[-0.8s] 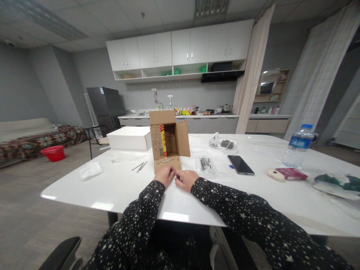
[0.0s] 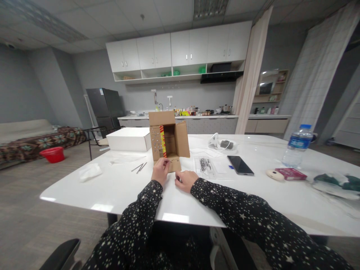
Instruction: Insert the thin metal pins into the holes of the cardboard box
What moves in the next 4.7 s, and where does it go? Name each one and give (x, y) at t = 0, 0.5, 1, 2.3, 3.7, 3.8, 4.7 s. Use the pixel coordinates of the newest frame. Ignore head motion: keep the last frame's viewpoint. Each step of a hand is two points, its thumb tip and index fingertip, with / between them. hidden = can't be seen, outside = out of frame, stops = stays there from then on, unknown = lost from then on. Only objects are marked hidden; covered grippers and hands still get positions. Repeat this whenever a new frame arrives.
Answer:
left hand: (168, 162)/(169, 162) (169, 162)/(170, 162) (170, 162)/(171, 162) (171, 162)/(171, 163) (172, 163)/(174, 162) (173, 164)/(174, 164) (175, 175)/(176, 176)

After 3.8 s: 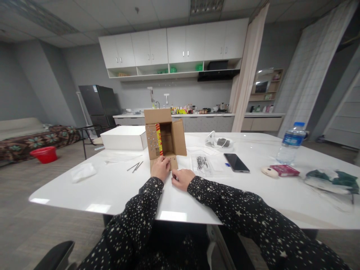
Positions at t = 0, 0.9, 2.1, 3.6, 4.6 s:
thin metal pin: hidden hidden (169, 167) (166, 160) (170, 158)
left hand: (169, 163)/(171, 162) (172, 174)/(173, 175) (170, 166)/(169, 168) (166, 163)/(167, 160) (170, 159)/(172, 158)

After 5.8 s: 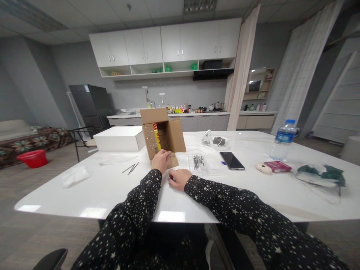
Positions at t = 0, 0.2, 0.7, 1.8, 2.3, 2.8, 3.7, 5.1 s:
left hand: (170, 155)/(172, 153) (171, 155)/(173, 154) (161, 160)/(160, 153) (147, 166)/(147, 162) (147, 168)/(147, 165) (150, 168)/(149, 166) (154, 166)/(154, 166) (154, 166)/(154, 166)
right hand: (170, 180)/(172, 178) (170, 180)/(171, 178) (170, 178)/(171, 177) (170, 166)/(173, 158) (172, 169)/(174, 159) (169, 173)/(172, 163) (158, 185)/(160, 183) (158, 185)/(162, 184)

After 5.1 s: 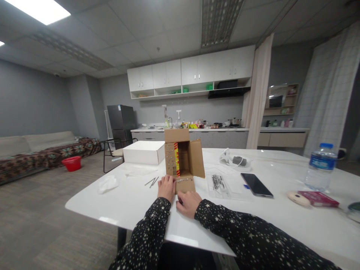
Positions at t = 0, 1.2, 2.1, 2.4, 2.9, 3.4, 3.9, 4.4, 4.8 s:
right hand: (178, 202)/(181, 201) (178, 202)/(181, 201) (180, 201)/(183, 201) (180, 201)/(183, 201) (180, 200)/(183, 201) (181, 200)/(183, 200) (187, 188)/(189, 190) (183, 188)/(185, 191) (187, 189)/(189, 192)

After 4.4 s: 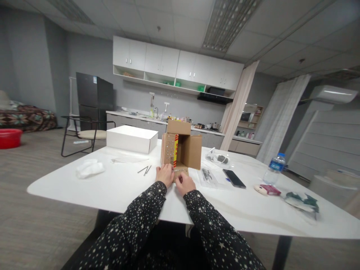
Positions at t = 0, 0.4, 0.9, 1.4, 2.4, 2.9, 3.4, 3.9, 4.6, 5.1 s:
left hand: (174, 172)/(173, 170) (174, 171)/(174, 170) (173, 168)/(172, 167) (176, 174)/(175, 173) (176, 182)/(177, 183) (176, 182)/(177, 183) (177, 182)/(177, 185) (174, 177)/(175, 175) (174, 171)/(173, 170) (175, 170)/(175, 169)

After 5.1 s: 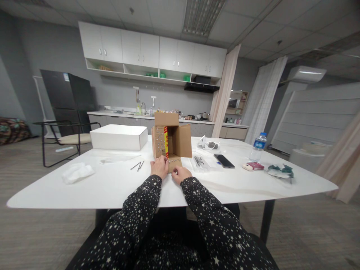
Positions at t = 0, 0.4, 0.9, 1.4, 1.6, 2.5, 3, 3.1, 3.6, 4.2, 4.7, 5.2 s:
left hand: (168, 161)/(167, 161) (168, 161)/(167, 161) (171, 165)/(172, 163) (172, 169)/(173, 169) (171, 170)/(172, 170) (168, 165)/(168, 162) (166, 163)/(166, 162) (166, 163)/(166, 162) (167, 163)/(167, 162) (168, 163)/(167, 161) (168, 160)/(167, 159) (172, 163)/(172, 163)

